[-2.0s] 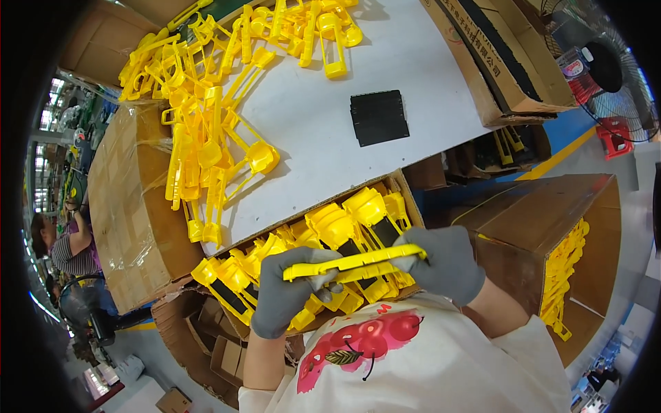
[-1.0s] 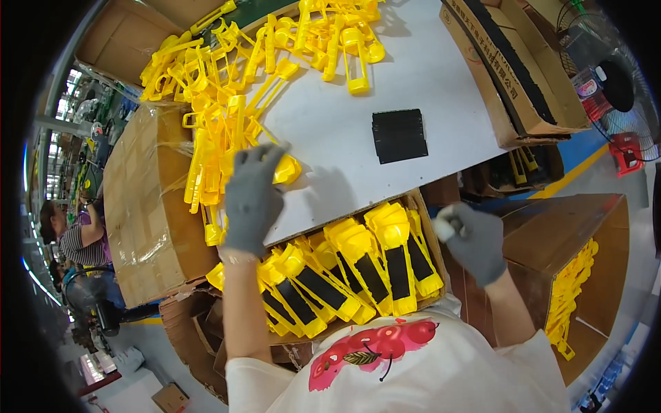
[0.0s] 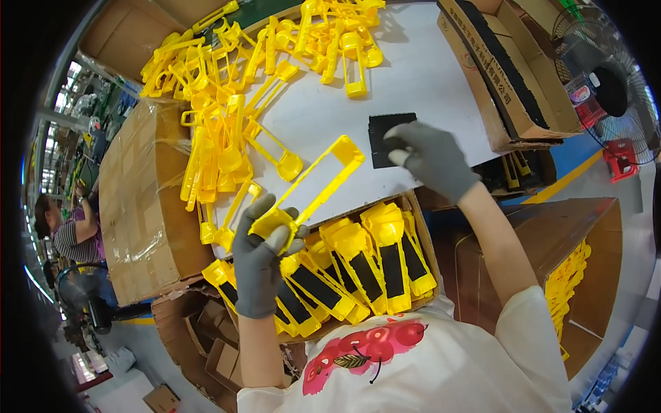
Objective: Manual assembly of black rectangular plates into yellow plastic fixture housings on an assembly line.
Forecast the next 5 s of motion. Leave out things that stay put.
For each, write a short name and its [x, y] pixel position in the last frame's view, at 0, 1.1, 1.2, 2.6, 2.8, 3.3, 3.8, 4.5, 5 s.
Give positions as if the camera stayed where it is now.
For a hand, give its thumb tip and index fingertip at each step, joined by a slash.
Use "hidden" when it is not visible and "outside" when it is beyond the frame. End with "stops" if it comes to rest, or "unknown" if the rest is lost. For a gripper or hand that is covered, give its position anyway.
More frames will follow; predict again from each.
yellow plastic housing: [308, 191] [351, 258] [349, 260] [322, 276] stops
yellow plastic housing: [273, 149] [273, 149] [273, 149] [287, 144] [264, 156] [334, 227] [342, 232] [344, 234] [348, 265]
black rectangular plate: [393, 148] hidden hidden [323, 279] [323, 279] [323, 279] [323, 279] hidden hidden
black rectangular plate: hidden [393, 161] [393, 161] [398, 159] [403, 155] [348, 233] [352, 236] [355, 247] [358, 273]
left hand: [282, 228]/[274, 202] [334, 269]/[336, 247] [334, 269]/[335, 248] [277, 168]/[262, 170] [247, 174]/[237, 168] [304, 243]/[311, 226] [318, 256]/[323, 235] [322, 263]/[325, 242] [326, 278]/[326, 258]
right hand: [400, 156]/[397, 142] [386, 256]/[389, 221] [386, 256]/[390, 226] [415, 166]/[420, 152] [411, 169]/[423, 159] [375, 223]/[376, 215] [372, 231]/[381, 221] [379, 235]/[385, 229] [381, 252]/[386, 217]

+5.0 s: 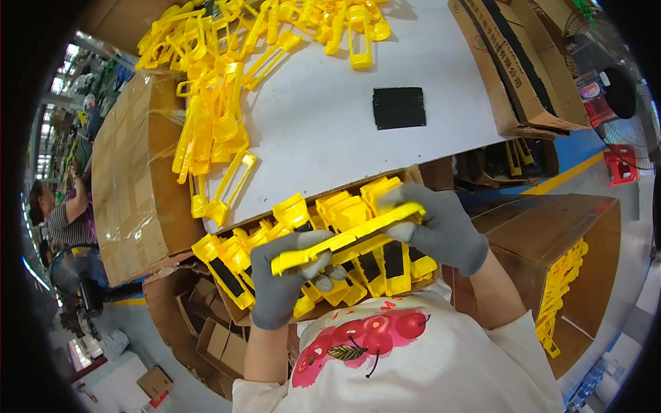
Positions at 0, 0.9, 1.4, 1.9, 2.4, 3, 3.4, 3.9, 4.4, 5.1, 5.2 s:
yellow plastic housing: [349, 240] [311, 246] stops
yellow plastic housing: [231, 187] [228, 186] [223, 174] [262, 177] [282, 190] [329, 213] [345, 239] [322, 288] [212, 289] [220, 275] [220, 275]
bunch of yellow plastic housings: [211, 124] [211, 124] [211, 124] [211, 124] [211, 124] [211, 124] [211, 124] [211, 124] [211, 124] [256, 112] [275, 104]
black rectangular plate: [362, 248] [312, 249] stops
black rectangular plate: hidden hidden [402, 131] [375, 136] [382, 110] [348, 219] [356, 250] [272, 277] [214, 293] [222, 279] [222, 279]
left hand: [325, 254]/[325, 232] [211, 221]/[202, 195] [204, 208]/[204, 196] [233, 209]/[237, 197] [257, 224]/[260, 203] [305, 239]/[309, 218] [334, 257]/[333, 236] [313, 296]/[312, 282] [206, 281]/[196, 264] [244, 127]/[218, 112] [261, 129]/[238, 111]
right hand: [386, 227]/[392, 190] [412, 148]/[413, 132] [419, 137]/[423, 124] [385, 139]/[382, 124] [374, 118]/[379, 113] [375, 211]/[369, 197] [381, 229]/[400, 180] [360, 279]/[368, 259] [371, 247]/[367, 202] [406, 170]/[406, 153] [408, 167]/[408, 151]

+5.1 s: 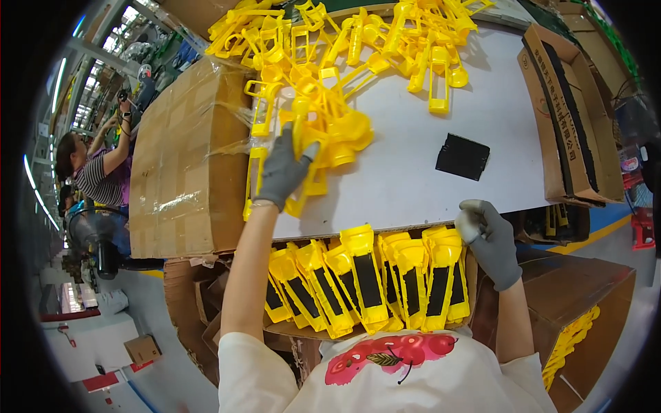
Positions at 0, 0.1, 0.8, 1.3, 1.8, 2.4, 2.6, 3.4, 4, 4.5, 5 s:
yellow plastic housing: hidden hidden [286, 196] [288, 191] [274, 192] [392, 245] [396, 253] [379, 293] [293, 293] stops
yellow plastic housing: [254, 186] [254, 186] [254, 186] [254, 186] [254, 186] [254, 186] [254, 186] [254, 186] [254, 186] [261, 185] [285, 201]
bunch of yellow plastic housings: [326, 134] [348, 131] [379, 124] stops
black rectangular plate: hidden hidden hidden [457, 167] [461, 159] [408, 253] [408, 262] [340, 285] [295, 298] stops
black rectangular plate: hidden hidden hidden hidden hidden hidden hidden hidden hidden [455, 167] [460, 185]
left hand: [311, 145]/[285, 123] [329, 152]/[307, 128] [269, 182]/[266, 154] [267, 189]/[256, 178] [261, 212]/[260, 195] [359, 270]/[364, 247] [368, 276]/[373, 254] [359, 303]/[361, 287] [250, 240]/[248, 217] [244, 219]/[251, 195] [258, 233]/[260, 215]
right hand: [461, 223]/[464, 206] [463, 220]/[465, 205] [491, 200]/[492, 187] [471, 177]/[473, 165] [459, 170]/[463, 154] [430, 256]/[430, 240] [428, 259]/[434, 249] [412, 293]/[418, 279] [445, 255]/[450, 219] [468, 176]/[472, 162] [463, 174]/[467, 157]

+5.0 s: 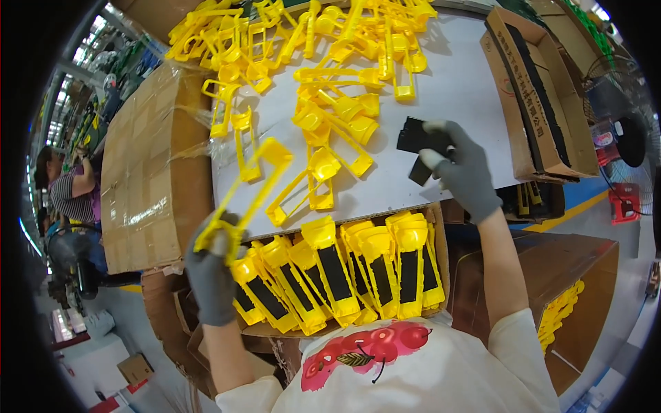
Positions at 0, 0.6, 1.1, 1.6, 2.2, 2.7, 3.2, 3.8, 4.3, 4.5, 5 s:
yellow plastic housing: [244, 196] [354, 240] [357, 245] [351, 301] [213, 311] [235, 295] stops
yellow plastic housing: [302, 187] [302, 187] [302, 187] [302, 187] [302, 187] [302, 187] [276, 171] [333, 239] [351, 253] [353, 255] [343, 294]
black rectangular plate: [424, 168] [371, 244] [369, 248] [293, 282] [221, 309] [238, 295] stops
black rectangular plate: hidden hidden hidden hidden hidden hidden [423, 147] [364, 247] [364, 253] [362, 254] hidden
left hand: [221, 231]/[223, 213] [322, 264]/[325, 243] [335, 272]/[337, 249] [338, 311]/[341, 290] [199, 305]/[196, 290] [269, 189]/[252, 161] [264, 161]/[273, 126] [297, 269]/[302, 246] [319, 281]/[324, 259] [324, 277]/[327, 259] [323, 303]/[322, 290]
right hand: [426, 157]/[429, 140] [384, 243]/[391, 229] [378, 244]/[392, 234] [388, 292]/[389, 270] [383, 295]/[380, 256] [436, 187]/[436, 172] [437, 158]/[443, 143] [387, 257]/[385, 242] [387, 258]/[389, 250] [381, 258]/[385, 248] [379, 290]/[382, 277]

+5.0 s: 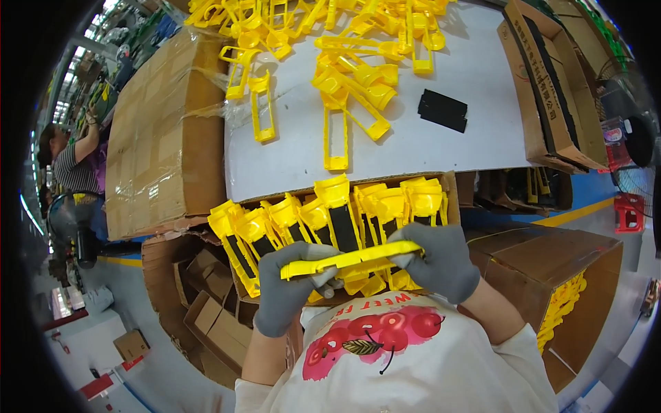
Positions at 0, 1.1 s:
yellow plastic housing: [351, 260] [305, 246]
left hand: [332, 265]/[332, 251] [205, 251]/[212, 244]
right hand: [390, 255]/[394, 241] [468, 241]/[454, 225]

